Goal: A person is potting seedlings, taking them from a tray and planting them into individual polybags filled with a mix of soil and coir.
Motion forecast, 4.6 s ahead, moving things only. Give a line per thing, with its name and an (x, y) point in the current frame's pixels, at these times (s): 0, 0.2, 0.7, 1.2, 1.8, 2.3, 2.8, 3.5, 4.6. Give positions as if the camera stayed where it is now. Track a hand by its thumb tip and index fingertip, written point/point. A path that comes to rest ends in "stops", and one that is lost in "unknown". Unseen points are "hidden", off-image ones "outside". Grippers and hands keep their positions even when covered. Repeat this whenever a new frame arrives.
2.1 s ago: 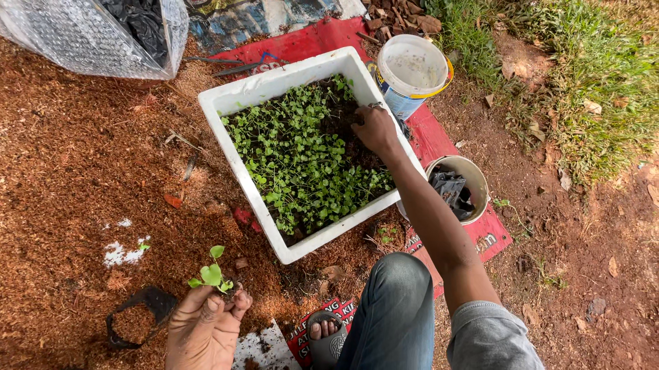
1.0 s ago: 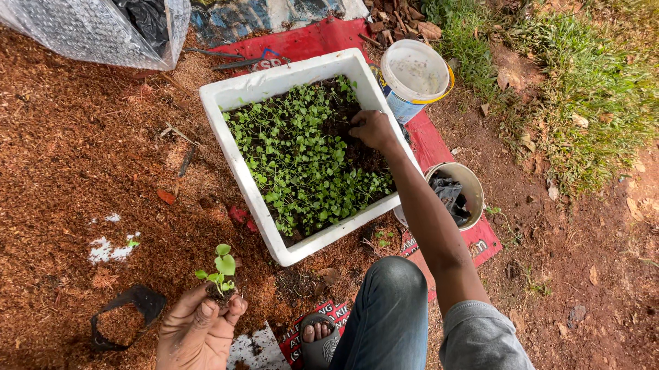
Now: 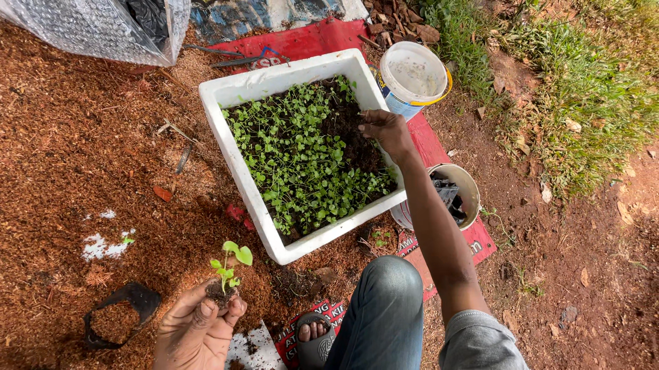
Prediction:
green seedlings with soil clump: (224, 275) (220, 276) (227, 268) (208, 339) outside outside outside outside outside
left hand: (210, 313)/(213, 290) (205, 315)/(210, 290) (219, 313)/(216, 288) outside/(182, 360) outside outside outside outside outside
right hand: (358, 132)/(359, 118) (359, 134)/(362, 118) (316, 216)/(316, 197) (244, 363)/(231, 333) outside outside outside outside outside

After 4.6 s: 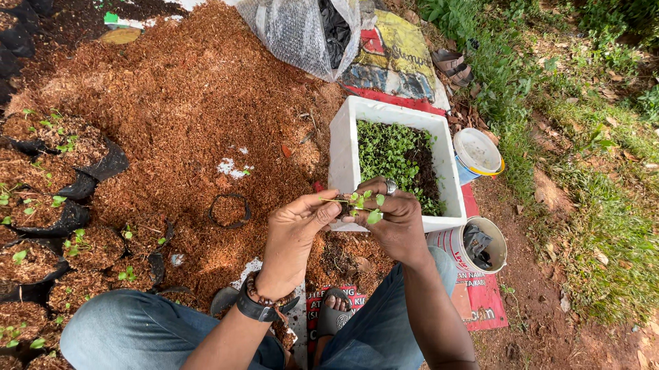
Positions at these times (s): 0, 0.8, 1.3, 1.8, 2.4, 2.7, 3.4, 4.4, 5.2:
green seedlings with soil clump: (358, 203) (354, 204) (348, 207) (352, 199) (352, 202) (356, 205) (329, 199) (305, 206) (316, 211)
left hand: (338, 212)/(339, 199) (335, 210)/(338, 202) (334, 211)/(336, 203) (336, 219)/(338, 198) (336, 216)/(335, 202) (336, 219)/(337, 206) (320, 210)/(319, 199) (292, 223)/(288, 208) (304, 223)/(304, 207)
right hand: (347, 222)/(351, 211) (345, 217)/(349, 208) (345, 215)/(344, 205) (344, 215)/(347, 204) (342, 228)/(345, 213) (347, 224)/(348, 216) (328, 214)/(326, 208) (296, 228)/(293, 207) (321, 221)/(307, 211)

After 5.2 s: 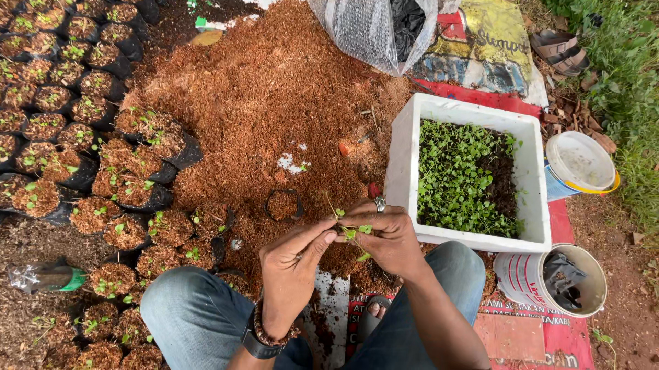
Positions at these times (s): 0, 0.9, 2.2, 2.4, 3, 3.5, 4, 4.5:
green seedlings with soil clump: (349, 230) (343, 222) (332, 219) (329, 216) (309, 217) (279, 200) (279, 208) (282, 206)
left hand: (334, 244)/(335, 226) (325, 238)/(328, 221) (323, 247)/(321, 228) (319, 243)/(320, 228) (300, 231)/(296, 217) (279, 213)/(277, 203) (283, 212)/(281, 208) (284, 208)/(282, 205)
right hand: (354, 241)/(342, 228) (344, 239)/(340, 230) (327, 242)/(327, 233) (323, 239)/(323, 230) (310, 228)/(305, 221) (284, 211)/(280, 208) (287, 210)/(282, 208) (292, 211)/(282, 211)

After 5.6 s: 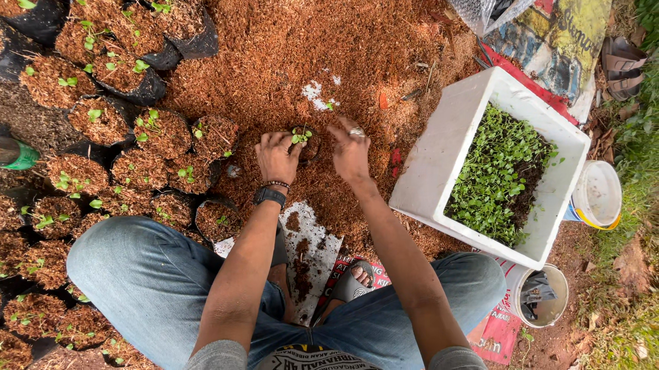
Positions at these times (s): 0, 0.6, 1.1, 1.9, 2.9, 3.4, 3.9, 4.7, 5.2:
green seedlings with soil clump: (301, 138) (299, 139) (298, 138) (298, 136) (301, 141) (296, 142) (296, 149) (303, 149) (305, 152)
right hand: (344, 151)/(327, 134) (344, 179)/(346, 177) (331, 171)/(339, 156) (314, 160)/(316, 148) (335, 128)/(332, 111) (299, 83)/(281, 47) (325, 121)/(321, 115) (296, 127)/(293, 116) (296, 138)/(292, 123)

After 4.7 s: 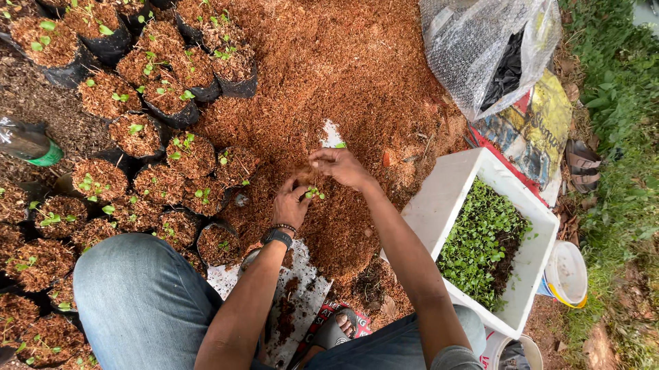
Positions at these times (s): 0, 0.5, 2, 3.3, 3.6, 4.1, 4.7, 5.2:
right hand: (313, 172)/(312, 163) (310, 182)/(308, 168) (310, 224)/(320, 217) (311, 214)/(326, 213) (311, 204)/(327, 200) (326, 194)/(329, 189) (340, 190)/(340, 181) (329, 221)/(334, 214)

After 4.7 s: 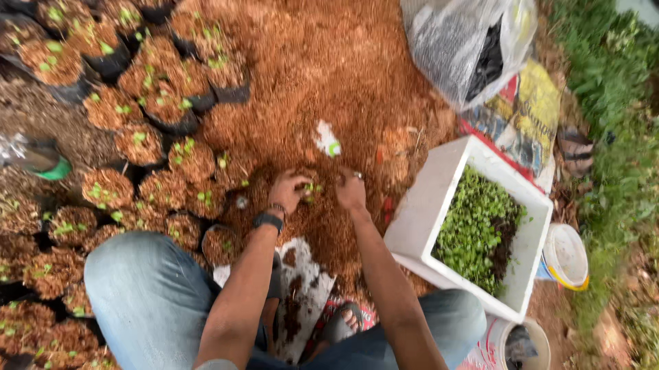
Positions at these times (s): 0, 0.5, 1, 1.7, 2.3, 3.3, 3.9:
left hand: (312, 192)/(316, 185) (316, 188)/(314, 182) (314, 185)/(309, 180) (310, 183)/(311, 177) (311, 187)/(311, 180) (312, 184)/(313, 167) (308, 185)/(298, 175)
right hand: (337, 183)/(336, 174) (329, 214)/(333, 208) (334, 210)/(334, 205) (325, 188)/(323, 175) (317, 189)/(325, 167) (317, 199)/(323, 198) (317, 203)/(324, 199)

